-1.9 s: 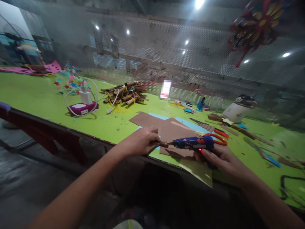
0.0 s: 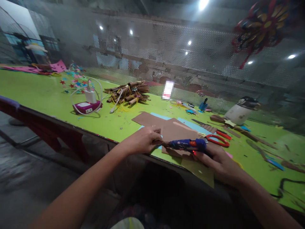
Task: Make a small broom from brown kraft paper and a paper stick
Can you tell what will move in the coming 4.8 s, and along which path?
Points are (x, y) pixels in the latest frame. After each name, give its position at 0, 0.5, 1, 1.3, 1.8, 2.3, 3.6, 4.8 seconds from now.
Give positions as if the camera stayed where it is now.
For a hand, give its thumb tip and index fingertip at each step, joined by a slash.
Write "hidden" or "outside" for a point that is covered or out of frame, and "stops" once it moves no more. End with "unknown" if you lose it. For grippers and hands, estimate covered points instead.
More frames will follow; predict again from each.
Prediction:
blue hot glue gun: (190, 146) (192, 143) (223, 124) (208, 120) (207, 122) (210, 123) stops
left hand: (162, 143)/(165, 145) (163, 143)/(165, 146) (164, 143)/(164, 145) (162, 141)/(163, 144) (163, 142)/(165, 145) (162, 142)/(160, 145) (159, 144)/(161, 146) (162, 144)/(171, 146)
right hand: (197, 154)/(189, 151) (199, 151)/(197, 158) (223, 133)/(217, 130) (210, 125)/(210, 119) (207, 122)/(207, 120) (181, 157)/(179, 159) (181, 150)/(179, 153) (174, 142)/(175, 145)

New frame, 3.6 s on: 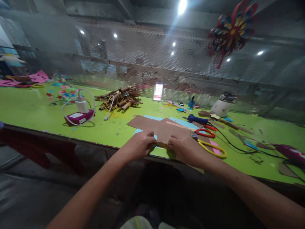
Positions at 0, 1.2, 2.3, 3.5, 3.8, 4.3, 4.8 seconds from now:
left hand: (155, 144)/(157, 146) (157, 143)/(166, 144) (158, 142)/(161, 142) (158, 141)/(162, 143) (158, 141)/(163, 137) (156, 141)/(163, 133) (156, 142)/(162, 139)
right hand: (175, 147)/(174, 150) (168, 140)/(170, 143) (176, 145)/(174, 147) (180, 145)/(179, 146) (175, 146)/(174, 148) (175, 146)/(169, 146) (175, 146)/(174, 151)

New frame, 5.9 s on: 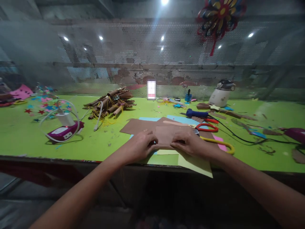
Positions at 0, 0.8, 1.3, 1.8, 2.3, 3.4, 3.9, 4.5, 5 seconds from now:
brown kraft paper wrapper sheet: (168, 138) (172, 138) (173, 137) (173, 137) (174, 136) (173, 134) (171, 133) (169, 132) (167, 133)
brown paper stick with bristles and yellow tie: hidden hidden hidden hidden (132, 143) (132, 139) (133, 136) (134, 135) hidden
left hand: (159, 145)/(158, 144) (159, 145)/(160, 144) (158, 143)/(158, 146) (159, 142)/(157, 146) (160, 146)/(158, 147) (159, 141)/(156, 142) (158, 138)/(156, 143) (158, 136)/(158, 140) (160, 138)/(156, 139)
right hand: (172, 144)/(173, 148) (180, 144)/(178, 146) (184, 142)/(186, 147) (186, 147)/(184, 147) (185, 143)/(184, 146) (185, 138)/(187, 142) (186, 140)/(186, 142) (183, 140)/(182, 142) (180, 139)/(178, 141)

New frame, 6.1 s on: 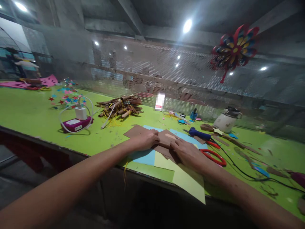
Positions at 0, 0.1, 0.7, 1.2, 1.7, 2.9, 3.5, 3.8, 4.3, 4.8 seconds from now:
brown kraft paper wrapper sheet: (164, 143) (164, 142) (173, 139) (168, 135) (168, 143) (166, 146) (167, 158) (168, 163) (168, 184) (171, 201)
brown paper stick with bristles and yellow tie: hidden hidden (156, 125) (150, 118) (139, 118) (142, 117) (139, 117) (140, 127) (146, 131) (152, 137)
left hand: (158, 141)/(156, 146) (158, 141)/(158, 144) (173, 134)/(175, 138) (167, 131)/(166, 133) (159, 131)/(157, 132) (156, 125)/(158, 127) (150, 127)/(153, 130) (151, 136)/(159, 137) (161, 160)/(163, 158) (161, 164)/(171, 165)
right hand: (175, 151)/(174, 151) (175, 151)/(173, 151) (177, 146)/(170, 136) (173, 148)/(164, 135) (180, 142)/(176, 138) (172, 148)/(163, 158) (177, 174)/(165, 152) (179, 180)/(164, 165) (170, 206)/(161, 196) outside/(160, 210)

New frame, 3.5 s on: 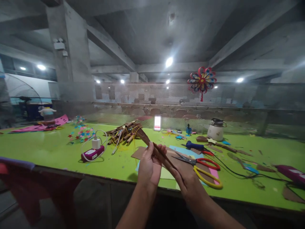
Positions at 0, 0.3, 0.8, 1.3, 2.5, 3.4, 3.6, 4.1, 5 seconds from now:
brown kraft paper wrapper sheet: (167, 163) (168, 167) (170, 181) (173, 192) outside (172, 226) (171, 221) (168, 218) (170, 202)
brown paper stick with bristles and yellow tie: (145, 139) (146, 145) (151, 147) (155, 150) (170, 161) (158, 161) (154, 159) (151, 158) (147, 161)
left hand: (153, 144)/(155, 146) (155, 150)/(160, 150) (162, 163)/(164, 163) (163, 167)/(170, 167) (174, 178)/(179, 183) (165, 174)/(168, 177) (160, 172)/(163, 173) (158, 173)/(162, 176) (157, 170)/(159, 174)
right hand: (174, 172)/(165, 159) (177, 177)/(166, 170) (174, 196)/(168, 194) (175, 209)/(168, 204) (175, 159)/(174, 168) (174, 193)/(174, 200) (176, 221)/outside (176, 221)/outside (177, 217)/(172, 215)

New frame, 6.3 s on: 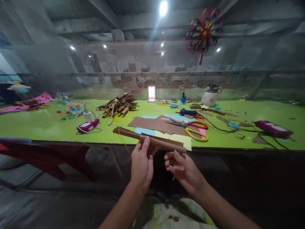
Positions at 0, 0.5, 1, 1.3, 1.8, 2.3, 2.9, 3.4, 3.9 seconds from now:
brown kraft paper wrapper sheet: (163, 144) (171, 144) (172, 157) (171, 161) (165, 159) (157, 158) (143, 127) (157, 123) (154, 126)
brown paper stick with bristles and yellow tie: (130, 134) (134, 147) (141, 188) (146, 211) (142, 211) (140, 199) (136, 153) (150, 151) (150, 155)
left hand: (150, 139)/(149, 136) (158, 144)/(157, 139) unknown
right hand: (174, 152)/(170, 153) (177, 140)/(176, 143) (177, 148)/(176, 152) (175, 151)/(172, 153) (169, 148)/(164, 151) (174, 141)/(170, 149) (191, 121)/(188, 119) (183, 114)/(184, 112) unknown

